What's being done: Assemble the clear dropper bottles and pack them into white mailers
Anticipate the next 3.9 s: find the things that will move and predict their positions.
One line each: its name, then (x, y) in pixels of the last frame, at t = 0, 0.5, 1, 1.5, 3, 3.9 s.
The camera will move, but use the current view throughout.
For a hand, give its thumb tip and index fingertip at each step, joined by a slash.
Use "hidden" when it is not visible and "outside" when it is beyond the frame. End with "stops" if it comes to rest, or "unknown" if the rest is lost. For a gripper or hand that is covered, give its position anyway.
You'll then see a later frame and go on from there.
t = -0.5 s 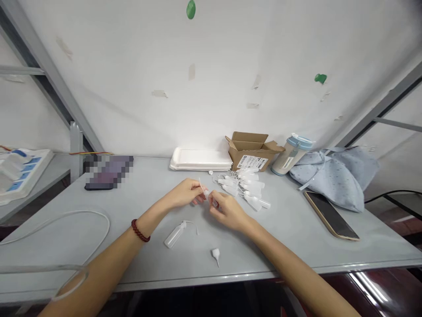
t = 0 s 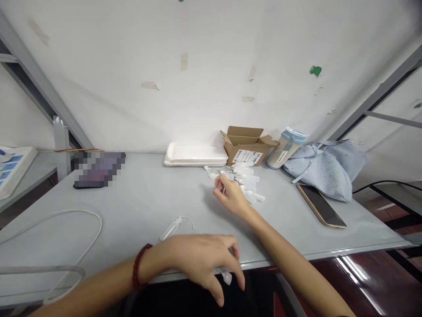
clear dropper bottle: (216, 179) (215, 181) (214, 182) (212, 179) (201, 194) (210, 190)
white needle-tip nozzle cap: (227, 277) hidden hidden hidden (198, 186) (203, 188)
left hand: (222, 294)/(240, 284) outside outside unknown
right hand: (216, 190)/(216, 188) (216, 190)/(216, 188) (214, 192)/(214, 191) (210, 188)/(217, 187) (203, 194)/(210, 195) (211, 182)/(216, 189)

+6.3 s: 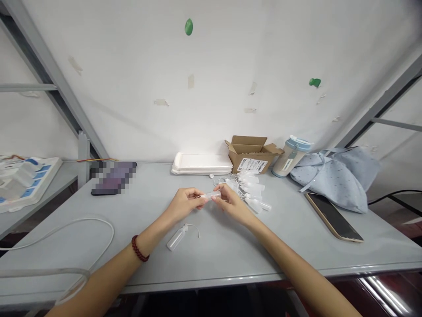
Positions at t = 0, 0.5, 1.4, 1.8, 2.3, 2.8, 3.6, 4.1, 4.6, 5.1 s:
clear dropper bottle: (214, 195) (212, 196) (214, 197) (213, 197) (214, 197) (214, 199) (213, 199) (261, 168) (249, 169) (254, 176)
white needle-tip nozzle cap: (206, 196) (207, 197) (209, 199) (208, 200) (208, 200) (209, 203) (208, 202) (253, 166) (242, 166) hidden
left hand: (209, 199)/(207, 200) (211, 200)/(210, 198) (211, 199)/(209, 205) (211, 195)/(210, 210) (210, 198)/(209, 210) (208, 206)/(206, 213) (211, 206)/(206, 214) (202, 196)/(204, 195) stops
right hand: (212, 196)/(214, 193) (216, 191)/(218, 201) (218, 188)/(221, 202) (215, 192)/(214, 196) (216, 193)/(216, 198) (215, 192)/(218, 201) (216, 193)/(216, 200) (259, 169)/(260, 166) (250, 169)/(250, 166) (252, 172)/(246, 171)

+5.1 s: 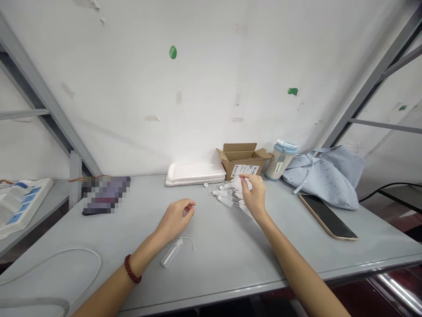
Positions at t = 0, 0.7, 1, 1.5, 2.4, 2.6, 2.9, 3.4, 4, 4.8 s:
clear dropper bottle: (171, 253) (171, 253) (171, 253) (171, 253) (204, 208) (206, 208) (207, 208) (209, 207) (205, 209) (203, 209)
white needle-tip nozzle cap: (206, 185) (202, 189) (200, 191) hidden hidden hidden hidden hidden (198, 207) (197, 209)
left hand: (194, 207)/(197, 207) (202, 188)/(206, 190) (200, 193)/(200, 194) (170, 222)/(164, 231) (202, 213)/(198, 216) (205, 215)/(202, 215) (205, 216)/(203, 216) (193, 206)/(194, 199) (202, 206)/(203, 204) (201, 203)/(200, 210)
right hand: (243, 178)/(237, 178) (225, 189)/(221, 189) (220, 195)/(214, 196) (189, 242)/(183, 240) (208, 210)/(198, 203) (208, 205)/(203, 205) (207, 207)/(205, 206) (203, 208)/(203, 207) (200, 213)/(198, 209) (203, 210)/(201, 206)

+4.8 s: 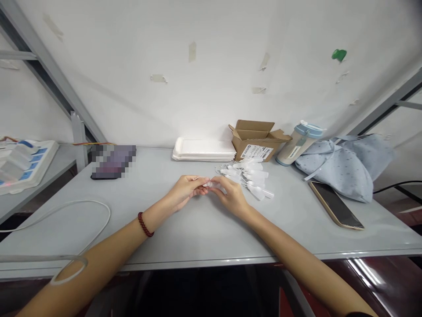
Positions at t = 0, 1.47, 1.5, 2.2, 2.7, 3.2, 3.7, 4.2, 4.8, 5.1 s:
left hand: (211, 179)/(209, 185) (215, 184)/(207, 187) (215, 184)/(207, 187) (213, 186)/(210, 180) (211, 179)/(208, 188) (213, 186)/(213, 190) (213, 183)/(205, 195) (211, 181)/(206, 191) stops

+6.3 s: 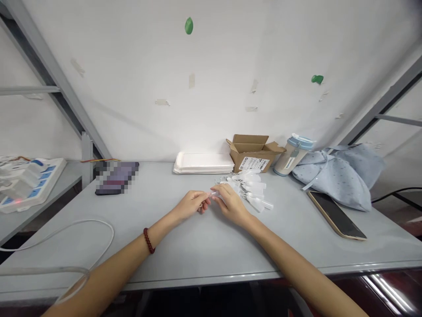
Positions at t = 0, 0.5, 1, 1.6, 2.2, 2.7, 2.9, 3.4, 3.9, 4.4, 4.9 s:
clear dropper bottle: (215, 195) (215, 202) (220, 191) (222, 188) (223, 187) (221, 192) (221, 192) (220, 192) (218, 196) (217, 193) (211, 186)
white needle-tip nozzle cap: (210, 196) (212, 194) (214, 191) (216, 188) (217, 187) (216, 191) (215, 191) (214, 192) (212, 196) (211, 193) (203, 185)
left hand: (212, 193)/(210, 205) (214, 200)/(209, 214) (205, 190)/(205, 201) (207, 193)/(208, 194) (208, 197)/(208, 190) (208, 190)/(210, 197) (209, 190)/(210, 197) (209, 191)/(210, 197) (209, 195)/(206, 206) (206, 188)/(209, 198) (201, 188)/(196, 196)
right hand: (214, 196)/(210, 192) (212, 198)/(217, 210) (220, 190)/(218, 194) (223, 188)/(220, 190) (224, 187)/(222, 189) (221, 191)/(219, 192) (220, 191)/(218, 192) (220, 191)/(218, 193) (217, 195)/(216, 197) (216, 193)/(215, 196) (218, 192)/(218, 189)

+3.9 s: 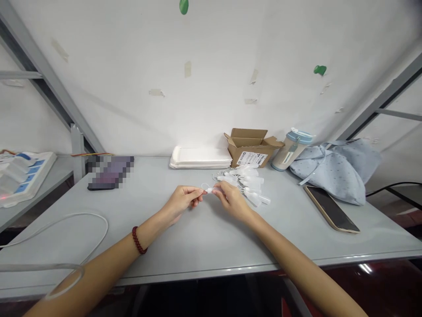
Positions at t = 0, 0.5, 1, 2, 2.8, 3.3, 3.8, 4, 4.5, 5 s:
clear dropper bottle: (215, 190) (214, 187) (207, 181) (187, 176) (190, 170) stops
white needle-tip nozzle cap: (209, 190) (208, 187) (199, 180) hidden (183, 171) stops
clear dropper bottle with white nozzle: hidden hidden hidden (227, 179) (217, 181) (215, 184) (214, 185) (214, 185) (214, 185) (212, 189)
left hand: (206, 189)/(202, 201) (203, 182)/(205, 193) (198, 182)/(193, 190) (187, 183)/(190, 182) (201, 183)/(203, 183) (203, 184)/(203, 189) (203, 183)/(203, 189) (202, 183)/(202, 190) (202, 184)/(202, 190) (203, 189)/(201, 197)
right hand: (214, 190)/(213, 191) (213, 187)/(212, 190) (215, 187)/(215, 183) (227, 183)/(221, 178) (221, 177)/(218, 181) (219, 180)/(216, 185) (219, 180)/(216, 186) (219, 180)/(215, 185) (218, 181)/(215, 186) (217, 185)/(213, 193)

